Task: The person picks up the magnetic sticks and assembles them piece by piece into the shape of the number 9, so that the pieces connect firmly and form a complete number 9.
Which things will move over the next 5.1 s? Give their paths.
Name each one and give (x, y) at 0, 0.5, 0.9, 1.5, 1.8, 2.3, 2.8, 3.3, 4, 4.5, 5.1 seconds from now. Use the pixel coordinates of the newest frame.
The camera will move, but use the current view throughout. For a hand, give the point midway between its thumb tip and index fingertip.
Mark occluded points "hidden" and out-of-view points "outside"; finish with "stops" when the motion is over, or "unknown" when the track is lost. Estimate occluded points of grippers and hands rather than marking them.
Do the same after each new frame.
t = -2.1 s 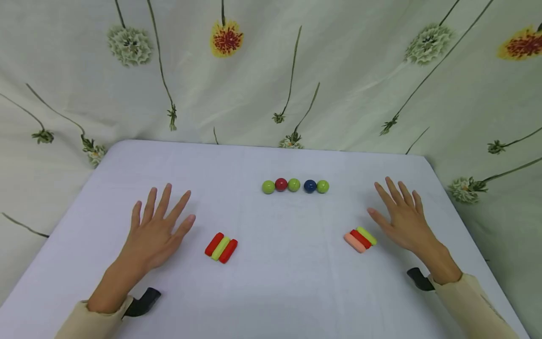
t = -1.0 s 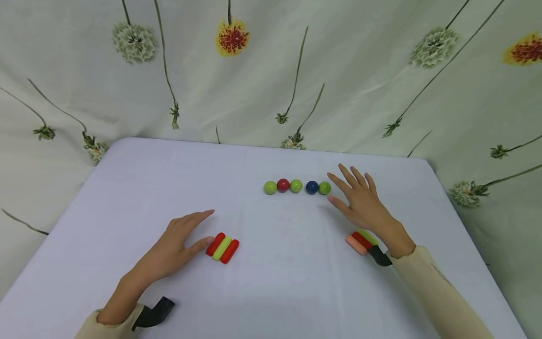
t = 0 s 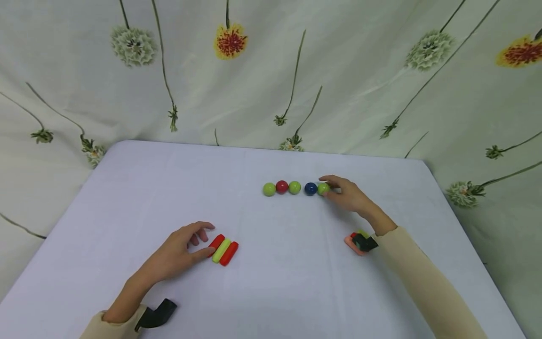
green magnetic ball: (324, 189) (323, 190) (327, 190) (322, 215) (317, 227) (313, 232) (311, 233) (313, 228) stops
red magnetic stick: (216, 244) (215, 244) (215, 243) (215, 243) (213, 238) (223, 230) (255, 227) (287, 225) (295, 226) stops
left hand: (204, 241) (204, 245) (203, 245) (202, 245) (199, 241) (210, 233) (244, 227) (276, 225) (283, 225) stops
right hand: (310, 186) (311, 187) (313, 188) (307, 215) (302, 226) (298, 230) stops

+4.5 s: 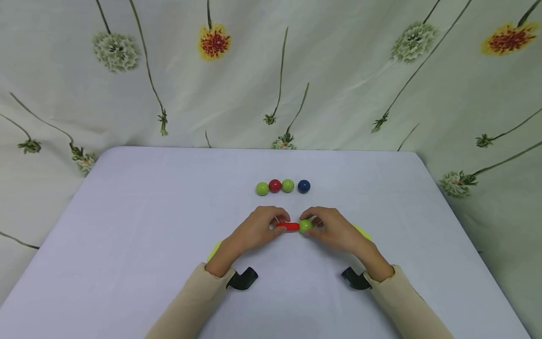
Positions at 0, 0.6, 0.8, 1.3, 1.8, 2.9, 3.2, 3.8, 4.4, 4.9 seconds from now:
green magnetic ball: (263, 188) (263, 188) (263, 188) (263, 188) (263, 188) (256, 195) (259, 201) (263, 217) (268, 223) (269, 225)
left hand: (276, 225) (275, 223) (270, 218) (259, 197) (249, 184) (250, 194) (252, 201) (256, 216) (259, 221) (258, 224)

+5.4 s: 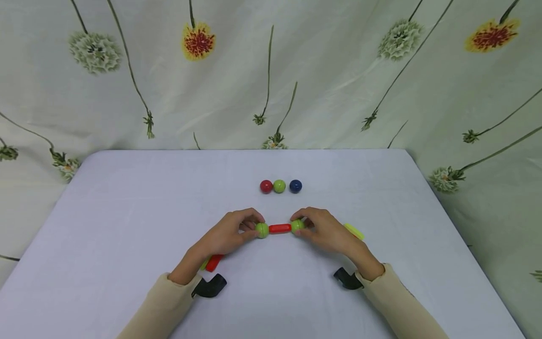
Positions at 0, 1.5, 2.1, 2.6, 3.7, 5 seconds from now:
yellow-green magnetic stick: (205, 265) (205, 265) (205, 265) (206, 258) (211, 236) (254, 254)
left hand: (250, 228) (227, 232) (204, 248) (203, 251) (204, 235) (247, 238)

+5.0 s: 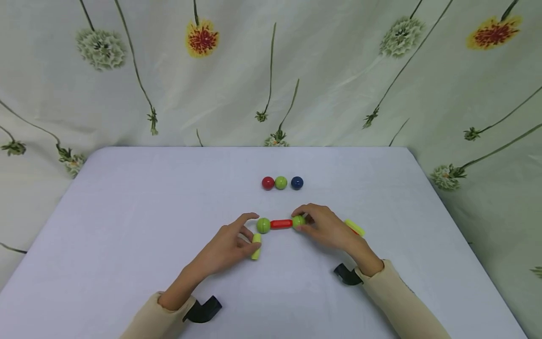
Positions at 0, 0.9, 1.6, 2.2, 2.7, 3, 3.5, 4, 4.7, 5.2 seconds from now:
blue magnetic ball: (297, 183) (297, 183) (297, 183) (297, 183) (297, 183) (297, 183) (296, 185) (302, 187) (298, 200) (284, 224)
right hand: (284, 222) (283, 223) (283, 222) (288, 204) (288, 181) (285, 181) (286, 184) (289, 187) (285, 201) (270, 228)

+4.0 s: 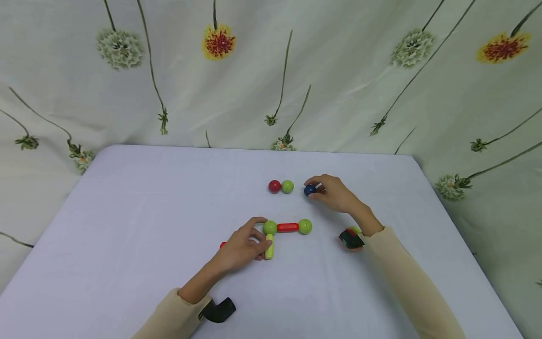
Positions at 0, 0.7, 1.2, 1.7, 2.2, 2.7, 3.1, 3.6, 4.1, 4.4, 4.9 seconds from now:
blue magnetic ball: (310, 191) (307, 204) (293, 227) (280, 257) (275, 264) (270, 266) stops
pink magnetic stick: (350, 242) (350, 242) (350, 242) (350, 242) (350, 242) (350, 242) (350, 242) (350, 242) (345, 241) (344, 243) (337, 238)
left hand: (260, 232) (259, 232) (260, 232) (260, 231) (260, 230) (261, 232) (259, 231) (266, 245) stops
right hand: (297, 191) (293, 205) (279, 230) (267, 260) (262, 266) (263, 265) (292, 245) (331, 234) (330, 240) (328, 243) (320, 236)

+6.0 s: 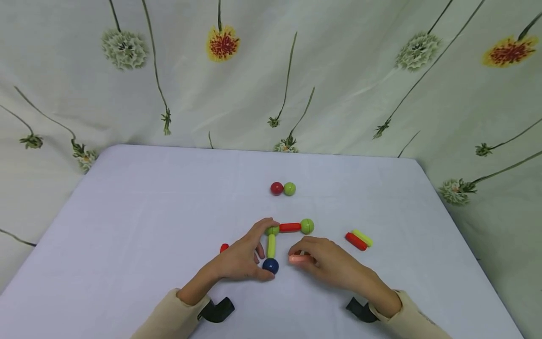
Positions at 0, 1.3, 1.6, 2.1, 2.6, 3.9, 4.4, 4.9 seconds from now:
pink magnetic stick: (299, 260) (291, 268) stops
green magnetic ball: (290, 188) (290, 188) (290, 188) (290, 188) (290, 188) (289, 188) (293, 189) (312, 208)
left hand: (267, 249) (267, 249) (267, 250) (267, 250) (270, 271) stops
right hand: (281, 259) (278, 268) (279, 267) (280, 267) (282, 266) (277, 188) (282, 188) (300, 209)

